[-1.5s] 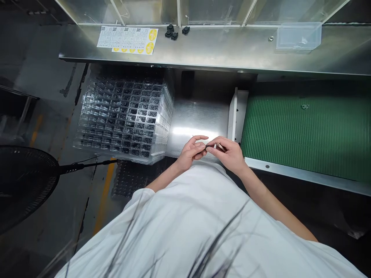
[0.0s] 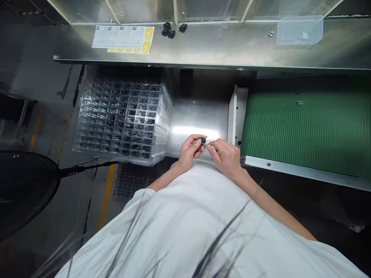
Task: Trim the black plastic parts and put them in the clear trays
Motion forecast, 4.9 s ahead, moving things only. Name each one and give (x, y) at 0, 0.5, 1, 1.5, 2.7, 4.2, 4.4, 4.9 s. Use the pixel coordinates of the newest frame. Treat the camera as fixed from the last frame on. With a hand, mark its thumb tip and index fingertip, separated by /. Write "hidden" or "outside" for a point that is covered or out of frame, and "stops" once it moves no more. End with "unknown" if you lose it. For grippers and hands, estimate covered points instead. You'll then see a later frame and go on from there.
metal trimming knife: (208, 144) (207, 144) (207, 145) (206, 145) (214, 145) (214, 144) (215, 141) (207, 138)
right hand: (208, 145)/(210, 150) (207, 144)/(210, 150) (206, 146)/(210, 151) (206, 145)/(208, 149) (205, 145)/(206, 148) (203, 144)/(206, 139) (203, 143)/(206, 133) (211, 140)/(206, 139)

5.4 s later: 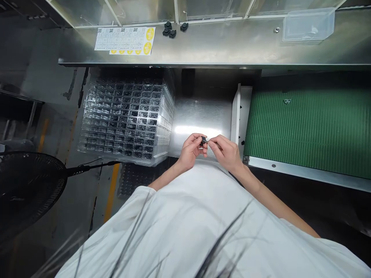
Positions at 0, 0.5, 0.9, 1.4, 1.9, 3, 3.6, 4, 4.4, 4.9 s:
metal trimming knife: (208, 141) (207, 143) (208, 141) (224, 136) (245, 135) (202, 138) (183, 148) (182, 148) (191, 149) (236, 145)
black plastic part: (203, 141) (202, 140) (202, 141) (195, 140) (183, 137) (113, 128) (129, 129) (126, 130) (113, 131) hidden
left hand: (204, 137)/(205, 138) (202, 136)/(203, 138) (203, 137)/(204, 139) (196, 136)/(196, 138) (184, 134)/(182, 139) (114, 128)/(113, 129) (130, 131)/(132, 130) (127, 133)/(128, 129) (115, 133)/(117, 127) (193, 108)/(195, 106)
right hand: (210, 142)/(209, 147) (209, 142)/(209, 147) (210, 142)/(210, 146) (230, 134)/(224, 139) (249, 127)/(239, 134) (202, 137)/(203, 141) (183, 149)/(186, 152) (183, 149)/(186, 151) (194, 150)/(195, 153) (243, 143)/(232, 150)

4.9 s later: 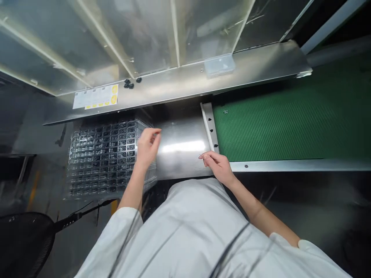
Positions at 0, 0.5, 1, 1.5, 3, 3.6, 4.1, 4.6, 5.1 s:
metal trimming knife: (201, 158) (259, 159) (272, 154) (263, 156) (181, 183) (185, 189) (200, 185) (219, 179) (248, 171)
black plastic piece with holes: (225, 112) (221, 108) (218, 104) hidden (140, 208) hidden hidden hidden hidden
left hand: (158, 135)/(160, 133) (225, 110)/(219, 110) (220, 104)/(216, 103) unknown
right hand: (204, 155)/(201, 163) (269, 158)/(254, 161) (281, 151)/(263, 155) (272, 152)/(255, 157) (176, 183)/(184, 183) (179, 187)/(189, 187) (173, 188)/(183, 189) (181, 176)/(187, 181) (249, 160)/(239, 162)

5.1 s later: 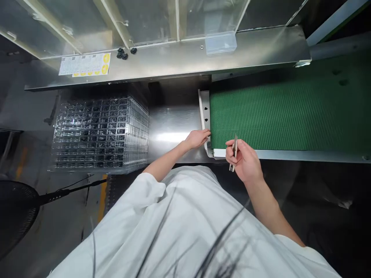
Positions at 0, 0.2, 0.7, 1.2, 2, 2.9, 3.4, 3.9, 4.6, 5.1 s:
metal trimming knife: (234, 153) (251, 157) (270, 159) (260, 165) (248, 169) (187, 149) (148, 176) (147, 184) (155, 178) (171, 170)
white catch tray: (205, 122) (204, 123) (196, 127) stops
pair of black plastic pieces: (206, 114) (206, 114) (206, 114) (196, 111) (199, 105) (134, 193) (116, 215) (107, 203) hidden hidden
left hand: (206, 138)/(209, 137) (205, 140)/(202, 140) (193, 129)/(193, 129) (193, 127)/(196, 125) (196, 118)/(198, 116) (158, 177)/(154, 179) (136, 196)/(139, 196) (131, 189)/(129, 189) unknown
right hand: (236, 142)/(227, 145) (256, 144)/(244, 147) (279, 149)/(263, 150) (266, 156)/(255, 157) (251, 161)/(243, 162) (181, 142)/(181, 146) (140, 176)/(151, 175) (140, 186)/(152, 182) (151, 179)/(160, 180) (141, 177)/(148, 180)

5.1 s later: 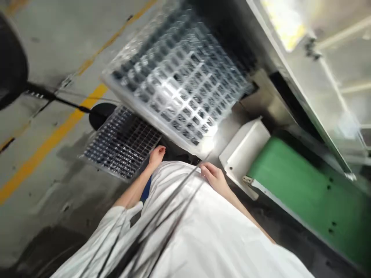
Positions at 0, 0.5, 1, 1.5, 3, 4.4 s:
metal trimming knife: (226, 176) (254, 182) (277, 203) (283, 202) (287, 202) (264, 189)
white catch tray: (245, 153) (245, 153) (245, 153) (245, 153) hidden (263, 153)
left hand: (164, 149)/(167, 149) (210, 167)/(211, 170) (226, 158)/(227, 155) (228, 152)/(227, 152) unknown
right hand: (202, 166)/(198, 169) (255, 184)/(244, 180) (282, 205)/(266, 198) (287, 203)/(273, 196) (289, 202)/(279, 198) (262, 187)/(254, 183)

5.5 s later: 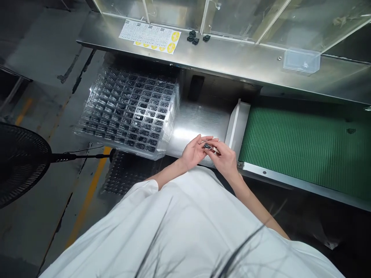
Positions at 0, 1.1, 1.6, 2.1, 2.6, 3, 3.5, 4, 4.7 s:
metal trimming knife: (212, 150) (225, 138) (225, 141) (222, 141) (215, 144) (216, 144) (215, 144) (216, 144) (218, 141)
handful of small black plastic parts: (206, 146) (211, 142) (210, 146) (210, 143) (212, 141) (212, 141) (211, 140) (212, 141) (208, 145)
left hand: (201, 134)/(212, 138) (215, 137)/(218, 137) stops
right hand: (206, 149)/(206, 145) (217, 137)/(217, 145) (214, 141)/(213, 142) (220, 141)/(213, 140) (218, 145)/(215, 150) (218, 145)/(215, 150) (217, 145)/(215, 150) (219, 145)/(216, 151) (220, 142)/(217, 144)

